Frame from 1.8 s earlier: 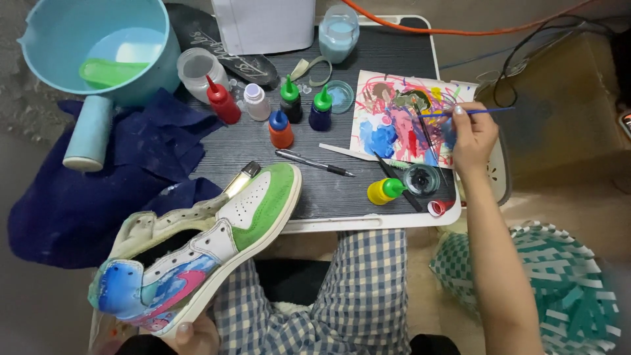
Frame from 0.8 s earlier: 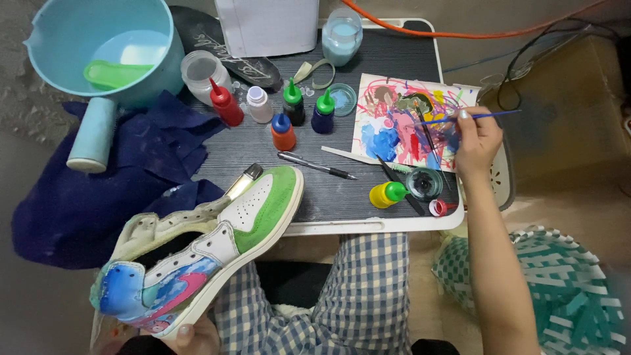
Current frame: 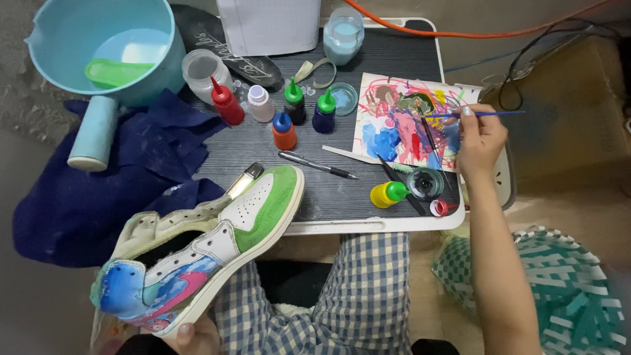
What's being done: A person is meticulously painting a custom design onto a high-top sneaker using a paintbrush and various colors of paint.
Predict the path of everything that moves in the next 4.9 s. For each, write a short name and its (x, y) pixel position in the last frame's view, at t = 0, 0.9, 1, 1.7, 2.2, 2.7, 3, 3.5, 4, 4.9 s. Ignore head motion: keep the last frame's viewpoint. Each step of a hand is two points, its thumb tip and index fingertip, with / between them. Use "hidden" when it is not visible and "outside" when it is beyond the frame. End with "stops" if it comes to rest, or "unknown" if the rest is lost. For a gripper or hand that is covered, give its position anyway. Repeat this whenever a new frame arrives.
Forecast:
painted high-top sneaker: (198, 252) (247, 222) (239, 226) (219, 238) (220, 238) (223, 237) (219, 239) (218, 240) (218, 240) (225, 237)
thin blue paintbrush: (471, 114) (302, 292) (288, 294) (270, 290) (268, 295) (269, 295) (267, 298) (265, 300) (266, 300) (268, 308)
left hand: (183, 317)/(169, 267) (219, 301)/(179, 280) (211, 306)/(171, 278) (191, 322)/(161, 281) (193, 320)/(161, 281) (197, 319)/(166, 281) (191, 322)/(163, 282) (191, 322)/(163, 282) (191, 321)/(162, 282) (199, 318)/(163, 282)
right hand: (467, 109)/(457, 111) (315, 302)/(316, 290) (292, 298)/(294, 287) (275, 293)/(277, 283) (271, 298)/(274, 288) (273, 299)/(275, 291) (270, 304)/(272, 292) (268, 305)/(268, 292) (269, 305)/(271, 292) (270, 311)/(269, 302)

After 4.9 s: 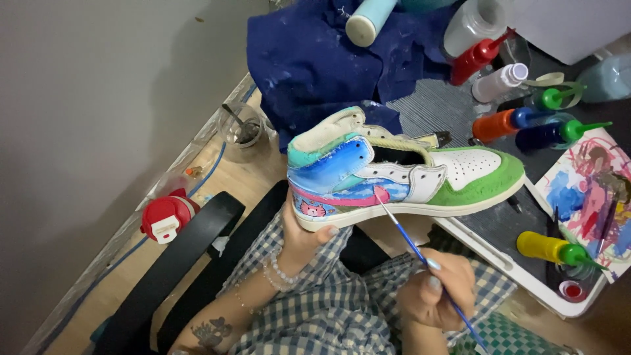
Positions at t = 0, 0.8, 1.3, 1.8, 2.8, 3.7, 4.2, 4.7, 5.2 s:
painted high-top sneaker: (397, 178) (397, 178) (398, 177) (398, 177) (399, 177) (356, 175) (359, 175) (357, 170) (354, 169)
thin blue paintbrush: (432, 272) (431, 269) (428, 274) (412, 260) (461, 270) outside outside outside outside
left hand: (334, 229)/(304, 174) (335, 229)/(307, 174) (336, 228)/(307, 174) (336, 229)/(309, 175) (336, 230)/(304, 175) (319, 216)/(293, 175) (329, 217)/(299, 167) (327, 216)/(297, 166) (321, 215)/(295, 170)
right hand: (436, 277)/(433, 267) (434, 276)/(431, 261) (433, 285)/(429, 273) (423, 266)/(418, 255) (475, 283)/(472, 271) outside outside outside outside

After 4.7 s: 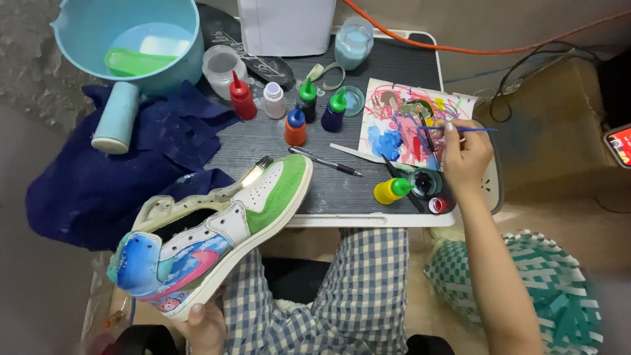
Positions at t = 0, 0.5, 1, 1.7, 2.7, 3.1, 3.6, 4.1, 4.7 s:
painted high-top sneaker: (211, 237) (217, 234) (229, 230) (231, 221) stops
thin blue paintbrush: (456, 129) (462, 127) (460, 122) (284, 281) (272, 276) (269, 279) (281, 270) (292, 270) (290, 266)
left hand: (199, 297)/(153, 271) (204, 295)/(164, 271) (210, 292)/(178, 265) (206, 298)/(177, 264) (203, 302)/(175, 267) (202, 303)/(175, 267) (202, 301)/(173, 266) (205, 297)/(173, 265) (206, 297)/(175, 266)
right hand: (453, 124)/(445, 127) (457, 122)/(451, 126) (465, 118)/(459, 123) (289, 285)/(290, 274) (272, 277)/(272, 266) (271, 279)/(268, 270) (284, 270)/(281, 261) (290, 269)/(289, 262) (289, 264)/(285, 257)

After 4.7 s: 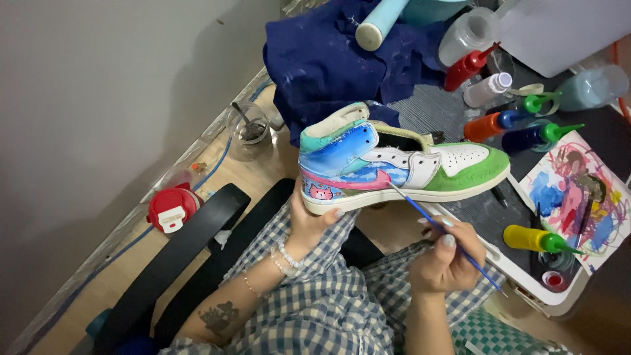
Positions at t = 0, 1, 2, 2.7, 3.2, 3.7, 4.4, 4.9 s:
painted high-top sneaker: (395, 166) (395, 165) (396, 165) (395, 166) (395, 165) (370, 171) (360, 167) (359, 165)
thin blue paintbrush: (448, 239) (432, 242) (435, 246) (398, 240) (396, 240) outside outside outside
left hand: (341, 210)/(318, 167) (340, 211)/(318, 167) (341, 210)/(320, 167) (341, 211)/(320, 168) (339, 211)/(318, 167) (325, 210)/(303, 180) (332, 208)/(310, 163) (329, 206)/(305, 161)
right hand: (450, 237)/(446, 228) (436, 246)/(432, 234) (440, 250)/(437, 237) (404, 241)/(397, 229) (402, 243)/(398, 232) outside outside/(629, 219) outside

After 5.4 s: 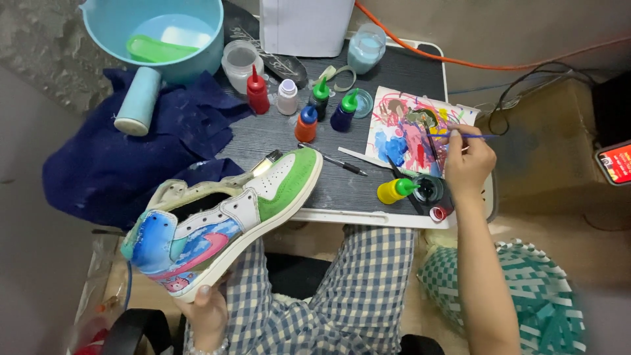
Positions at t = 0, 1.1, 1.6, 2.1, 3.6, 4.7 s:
thin blue paintbrush: (459, 136) (469, 136) (471, 131) (407, 22) (463, 138) (461, 140)
right hand: (460, 131)/(453, 129) (468, 131)/(460, 129) (476, 128)/(468, 125) (407, 18)/(400, 24) (463, 135)/(454, 140) (463, 135)/(456, 139)

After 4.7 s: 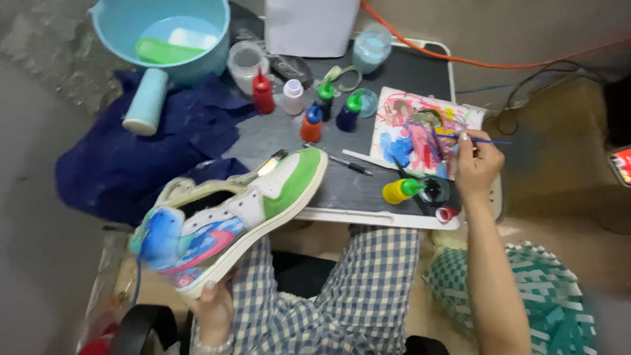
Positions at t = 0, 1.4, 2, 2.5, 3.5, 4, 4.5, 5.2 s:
painted high-top sneaker: (229, 219) (241, 213) (244, 212) (243, 212) (242, 211) (241, 213) (251, 211) (232, 219)
thin blue paintbrush: (467, 139) (270, 273) (278, 271) (279, 271) (277, 272) (284, 274) (348, 247) (470, 134)
right hand: (469, 135)/(462, 138) (271, 271)/(271, 263) (278, 271)/(278, 264) (282, 270)/(280, 263) (285, 272)/(282, 265) (289, 273)/(288, 265) (358, 253)/(366, 243) (468, 131)/(460, 131)

